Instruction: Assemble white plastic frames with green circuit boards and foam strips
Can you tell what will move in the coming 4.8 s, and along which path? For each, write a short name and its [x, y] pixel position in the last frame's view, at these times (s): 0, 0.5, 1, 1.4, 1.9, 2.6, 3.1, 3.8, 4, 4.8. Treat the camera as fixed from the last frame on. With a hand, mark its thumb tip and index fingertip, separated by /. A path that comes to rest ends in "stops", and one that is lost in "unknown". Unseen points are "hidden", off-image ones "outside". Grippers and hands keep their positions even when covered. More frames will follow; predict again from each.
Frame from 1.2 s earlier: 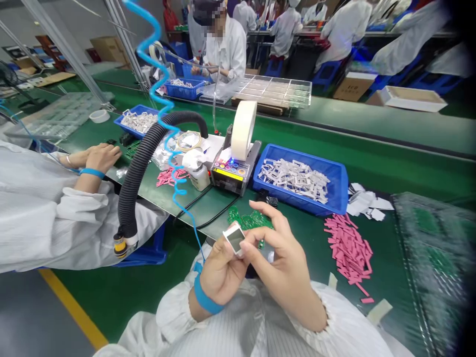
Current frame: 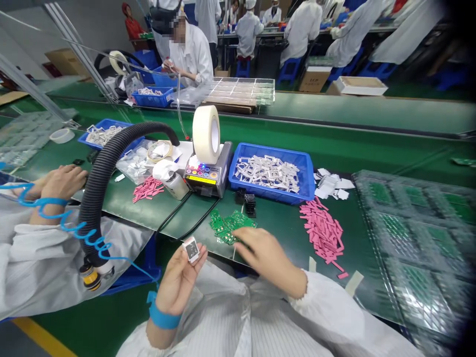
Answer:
white framed display module: [192, 250] [212, 252] [227, 258] hidden hidden hidden hidden hidden hidden hidden
green circuit board: hidden [254, 225] [240, 291] [225, 288] [220, 282] [226, 281] [235, 225] [314, 143] [321, 143] [388, 147]
left hand: [189, 248]/[193, 241] [218, 260]/[220, 245] [227, 271]/[229, 242] [215, 259]/[238, 274] [212, 257]/[236, 279] [225, 259]/[244, 269] [238, 229]/[240, 218] [216, 228]/[216, 222] [223, 226]/[226, 220] [228, 240]/[232, 240]
right hand: [232, 248]/[228, 238] [255, 232]/[260, 231] [250, 312]/[240, 272] [248, 276]/[229, 258] [241, 265]/[223, 257] [244, 254]/[226, 254] [244, 243]/[241, 231] [309, 140]/[307, 139] [303, 147]/[301, 146] [282, 170]/[279, 156]

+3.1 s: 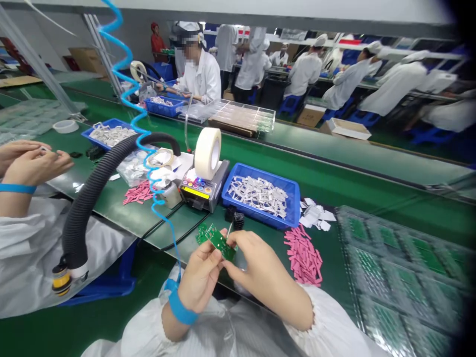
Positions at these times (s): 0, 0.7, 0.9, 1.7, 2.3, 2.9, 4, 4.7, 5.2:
green circuit board: [220, 243] [300, 176] [305, 178] [349, 195] stops
bunch of white plastic frames: hidden hidden hidden [273, 188] [266, 239] [265, 233] [271, 239] stops
white plastic frame: hidden hidden hidden hidden hidden hidden [178, 266] [167, 262] [55, 302]
left hand: [223, 247]/[226, 235] [202, 242]/[203, 236] [209, 241]/[213, 235] [212, 256]/[216, 256] [260, 274]/[259, 277] [236, 255]/[237, 250] [175, 259]/[184, 253] [159, 262]/[169, 253] [59, 298]/[60, 293]
right hand: [227, 261]/[226, 249] [299, 170]/[297, 169] [292, 176]/[291, 175] [272, 194]/[270, 180] [269, 246]/[262, 228] [249, 249]/[250, 254] [247, 244]/[253, 246] [184, 254]/[171, 237] [60, 297]/[67, 296]

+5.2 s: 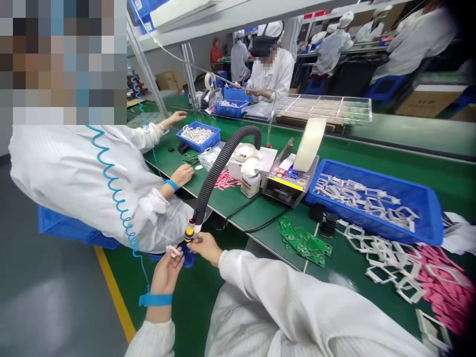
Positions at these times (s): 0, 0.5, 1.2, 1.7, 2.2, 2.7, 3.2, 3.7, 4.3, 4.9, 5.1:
white plastic frame: [174, 252] [261, 271] [387, 293] [384, 302] [354, 265] [367, 276] [364, 280] [391, 299] [386, 300] [320, 246] [331, 256]
dark glass display panel: hidden [284, 264] [399, 280] [399, 288] [370, 261] [375, 271] [400, 278] [392, 274] [386, 278] [337, 242] [356, 257]
left hand: [175, 250]/[177, 247] [252, 262]/[266, 263] [385, 292]/[407, 296] [382, 300]/[403, 302] [349, 260]/[361, 262] [362, 270]/[373, 271] [348, 261]/[377, 283] [397, 310]/[417, 301] [394, 315]/[415, 301] [316, 241]/[332, 245] [322, 246]/[345, 259]
right hand: [180, 248]/[182, 250] [277, 276]/[277, 256] [406, 274]/[405, 280] [403, 275]/[406, 284] [400, 283]/[403, 299] [382, 279]/[369, 250] [412, 296]/[395, 264] [396, 263]/[395, 271] [385, 264]/[391, 275] [349, 276]/[348, 286] [355, 273]/[347, 261]

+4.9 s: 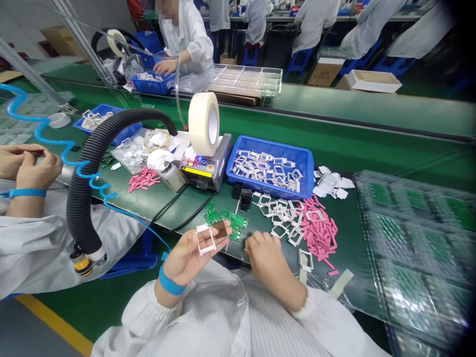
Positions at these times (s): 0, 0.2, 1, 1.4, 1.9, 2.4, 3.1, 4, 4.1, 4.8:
white plastic frame: [205, 239] [207, 251] [237, 301] [245, 306] [242, 262] [243, 258] [224, 271] [214, 252] [217, 257] [227, 243]
dark glass display panel: [221, 229] [228, 244] [238, 298] [245, 307] [242, 263] [243, 258] [224, 271] [214, 253] [217, 258] hidden
white square backing sheet: hidden hidden hidden hidden hidden [325, 194] [236, 251] [228, 241] [234, 247] [230, 244]
left hand: [201, 236]/[219, 233] [199, 243]/[220, 248] [244, 277]/[255, 304] [249, 281]/[261, 314] [240, 255]/[253, 257] [237, 251]/[254, 254] [215, 263]/[234, 264] [206, 240]/[223, 241] [209, 246]/[228, 250] [223, 248]/[230, 231]
right hand: [250, 244]/[249, 254] [243, 248]/[241, 237] [244, 289]/[225, 297] [247, 304]/[224, 303] [331, 187]/[326, 187] [326, 194]/[327, 191] [239, 242]/[226, 238] [251, 247]/[251, 250] [251, 247]/[243, 240] [236, 253]/[230, 246]

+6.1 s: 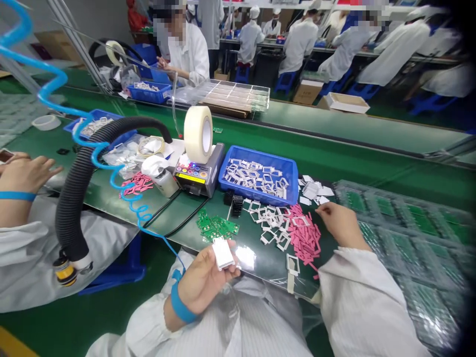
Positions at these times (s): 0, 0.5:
pink foam strip: [318, 210] [228, 261]
right hand: [315, 204]/[317, 212] [229, 251]/[225, 262]

